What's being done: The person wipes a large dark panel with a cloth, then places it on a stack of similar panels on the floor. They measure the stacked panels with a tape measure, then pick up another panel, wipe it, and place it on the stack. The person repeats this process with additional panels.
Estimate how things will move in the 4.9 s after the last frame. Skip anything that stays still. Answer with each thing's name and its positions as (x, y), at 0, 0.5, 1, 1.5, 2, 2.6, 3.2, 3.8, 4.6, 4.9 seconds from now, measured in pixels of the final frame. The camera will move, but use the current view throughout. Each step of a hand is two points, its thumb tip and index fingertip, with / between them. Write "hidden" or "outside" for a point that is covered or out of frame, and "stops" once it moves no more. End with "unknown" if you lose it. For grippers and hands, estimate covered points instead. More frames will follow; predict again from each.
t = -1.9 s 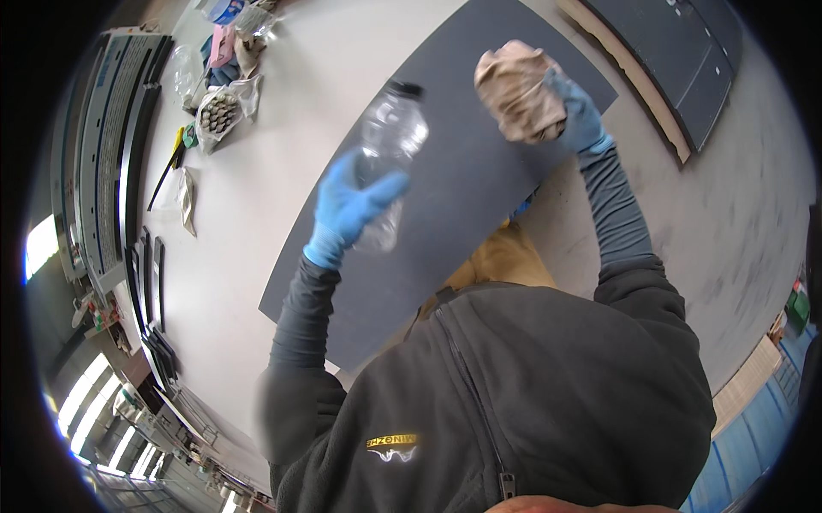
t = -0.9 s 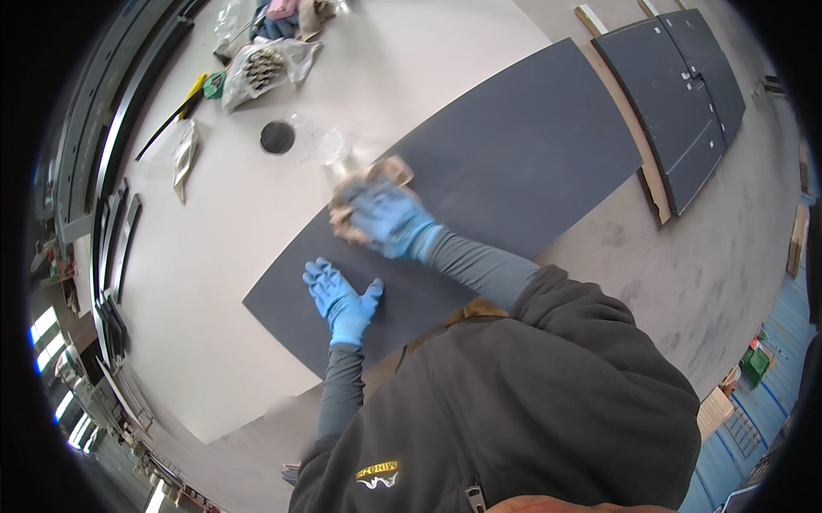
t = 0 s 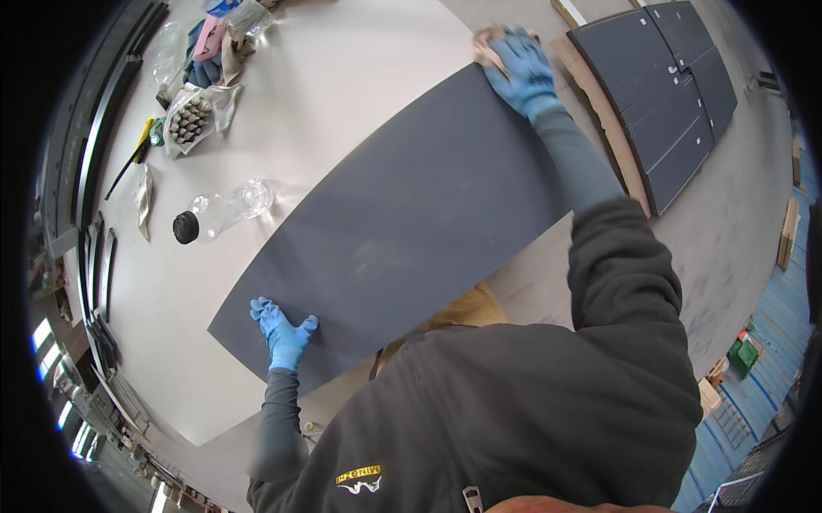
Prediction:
beige wiping cloth: (498, 47) (557, 212) (574, 166) (333, 348) (340, 429) (507, 160) (327, 299) (283, 405) (271, 330) (497, 137)
large dark grey panel: (405, 221) (405, 221) (405, 221) (405, 221) (405, 221) (405, 221) (405, 221) (384, 215) (388, 233) (378, 234)
left hand: (311, 320)/(261, 298) (309, 317)/(263, 295) (310, 312)/(264, 292) (319, 306)/(268, 288) (321, 306)/(268, 285) (319, 309)/(266, 289) (289, 296)/(279, 281) (334, 391)/(342, 379) (298, 384)/(306, 369) (291, 387)/(300, 374)
right hand: (491, 69)/(495, 47) (528, 231)/(547, 206) (549, 180)/(568, 165) (336, 382)/(322, 368) (325, 417)/(317, 410) (488, 179)/(499, 152) (318, 338)/(311, 310) (293, 421)/(288, 417) (283, 355)/(266, 347) (477, 154)/(487, 133)

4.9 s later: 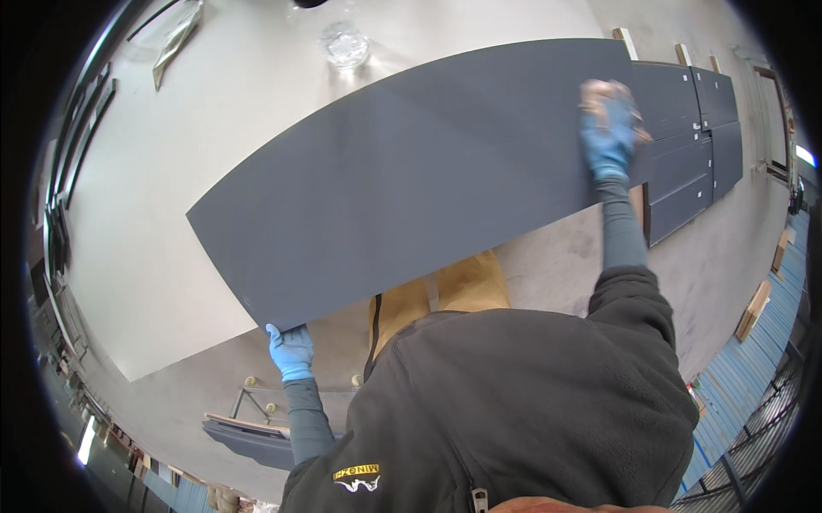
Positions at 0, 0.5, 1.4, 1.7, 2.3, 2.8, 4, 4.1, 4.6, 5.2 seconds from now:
beige wiping cloth: (610, 108) (602, 106) (262, 305) (270, 328) (279, 401) (280, 387) (193, 222) (202, 232) (195, 222) (366, 290)
large dark grey panel: (424, 167) (412, 178) (378, 182) (378, 182) (378, 182) (378, 182) (375, 182) (375, 178) (378, 185) (382, 183)
left hand: (267, 325)/(279, 311) (276, 324)/(289, 310) (262, 359)/(278, 311) (264, 369)/(277, 321) (317, 416)/(323, 406) (263, 404)/(266, 371) (283, 320)/(290, 310) (283, 319)/(290, 309) (280, 318)/(289, 308) (265, 327)/(289, 305)
right hand: (589, 114)/(601, 101) (564, 92)/(577, 78) (284, 346)/(259, 343) (284, 365)/(266, 360) (274, 399)/(263, 388) (275, 394)/(268, 377) (205, 243)/(185, 227) (220, 261)/(199, 246) (203, 242)/(186, 226) (392, 312)/(368, 303)

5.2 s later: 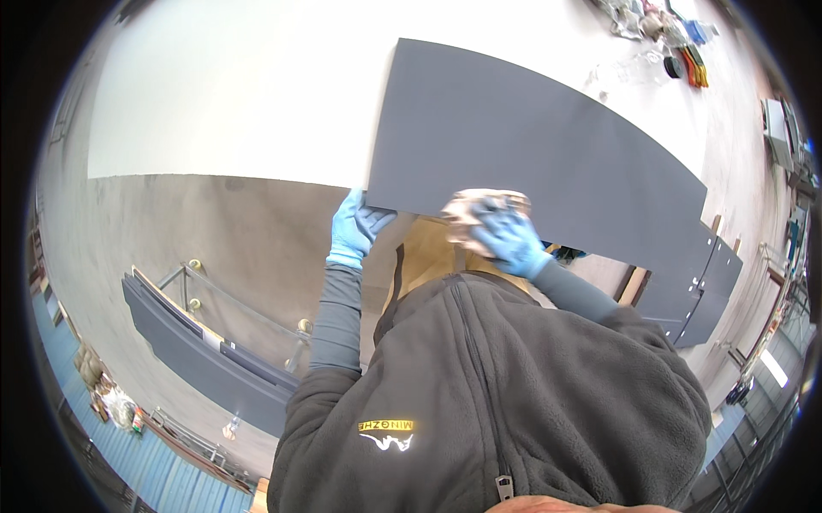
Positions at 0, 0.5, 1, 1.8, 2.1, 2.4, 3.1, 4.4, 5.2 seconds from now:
beige wiping cloth: (482, 217) (408, 186) (585, 193) (505, 108) (371, 157) (525, 111) (696, 185) (611, 122) (705, 127)
large dark grey panel: (546, 154) (557, 170) (566, 179) (552, 168) (552, 170) (565, 172) (559, 173) (573, 179) (573, 182)
left hand: (349, 187)/(377, 188) (348, 191)/(362, 189) (337, 187)/(345, 184) (346, 192)/(355, 189) (343, 199)/(349, 191) (334, 191)/(343, 188) (331, 194)/(341, 193) (331, 192)/(341, 185) (323, 193)/(342, 186)
right hand: (487, 249)/(477, 227) (395, 231)/(392, 188) (568, 205)/(590, 187) (486, 131)/(501, 107) (360, 188)/(345, 159) (518, 139)/(528, 112) (691, 175)/(695, 171) (599, 139)/(611, 117) (704, 133)/(707, 134)

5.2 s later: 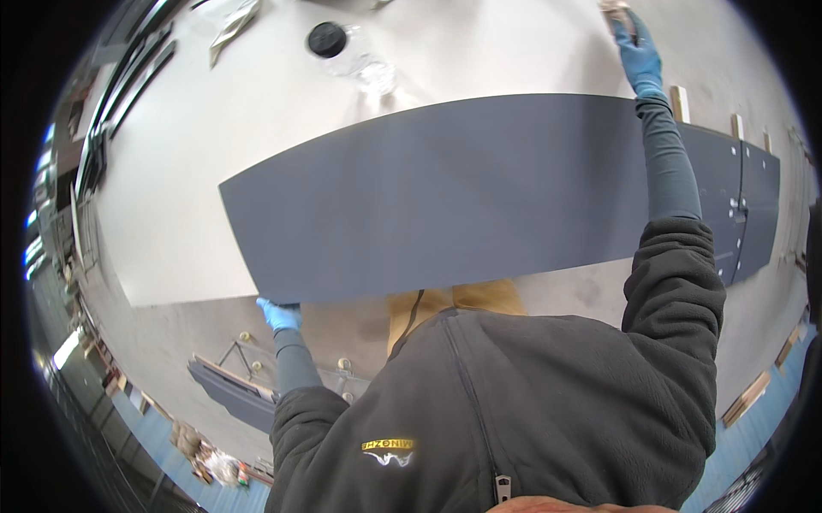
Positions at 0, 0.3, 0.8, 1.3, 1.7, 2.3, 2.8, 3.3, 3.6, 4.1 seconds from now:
beige wiping cloth: (616, 18) (562, 25) stops
large dark grey panel: (456, 192) (440, 195) (410, 212) (330, 330) (306, 379) (390, 276) (460, 368) (567, 399) (608, 401) (667, 359)
left hand: (258, 295)/(274, 280) (292, 288)/(316, 273) (308, 292)/(326, 280) (241, 368)/(282, 358) (197, 407)/(186, 365) (234, 306)/(229, 289) (215, 291)/(217, 261) (400, 313)/(412, 282) (486, 337)/(485, 303) (563, 296)/(559, 279)
right hand: (614, 27)/(627, 25) (500, 131)/(511, 91) (481, 275)/(467, 251) (535, 296)/(515, 272) (501, 319)/(505, 292) (475, 334)/(531, 296) (565, 430)/(609, 404) (619, 431)/(631, 422) (651, 425)/(659, 420) (713, 371)/(715, 370)

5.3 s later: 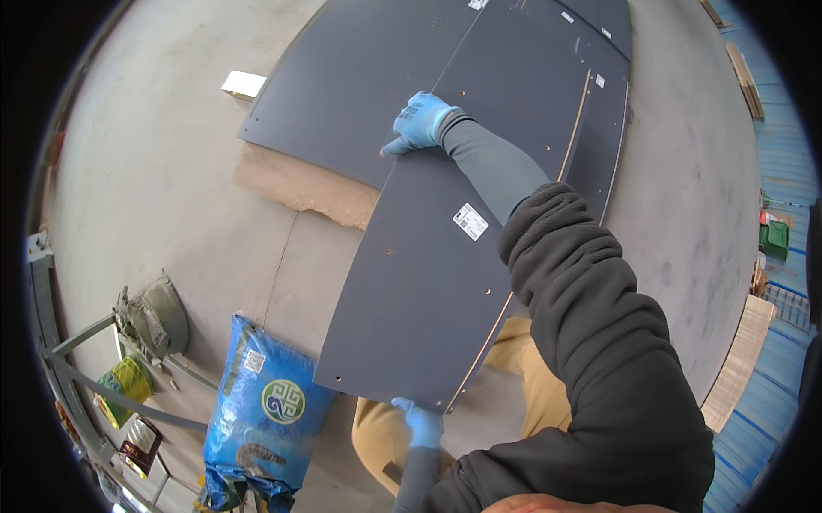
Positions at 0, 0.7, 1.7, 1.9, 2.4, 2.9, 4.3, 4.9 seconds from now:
large dark grey panel: (462, 205) (457, 180) (460, 170) (462, 168) (465, 170) (457, 173) (448, 206) (447, 214)
left hand: (419, 396)/(412, 387) (402, 351)/(424, 344) (429, 331)/(425, 325) (438, 326)/(437, 316) (401, 317)/(397, 320) (396, 321)/(399, 312) (389, 317)/(399, 312) (388, 316)/(399, 311)
right hand: (385, 158)/(421, 140) (394, 151)/(422, 141) (362, 157)/(379, 150) (375, 207)/(390, 195) (512, 141)/(523, 122) (473, 219)/(470, 185) (487, 227)/(469, 231) (466, 299)/(451, 310)

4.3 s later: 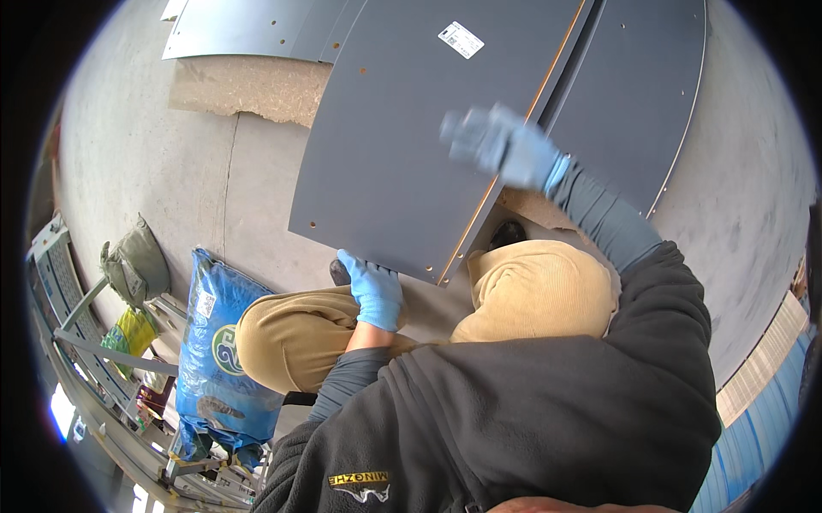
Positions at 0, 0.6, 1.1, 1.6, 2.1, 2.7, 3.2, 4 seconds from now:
large dark grey panel: (437, 83) (433, 95) (434, 96) (475, 17) outside outside outside outside
left hand: (338, 248)/(366, 236) (338, 247)/(366, 235) (342, 244)/(367, 235) (378, 235)/(385, 233) (380, 199)/(381, 200) (401, 151)/(414, 149) (412, 123)/(429, 125) (423, 109)/(438, 114)
right hand: (489, 110)/(458, 116) (443, 229)/(420, 245) (466, 272)/(470, 283) (468, 119)/(466, 82) (474, 107)/(476, 59) (499, 59)/(497, 19) (506, 41)/(506, 4) (504, 33)/outside

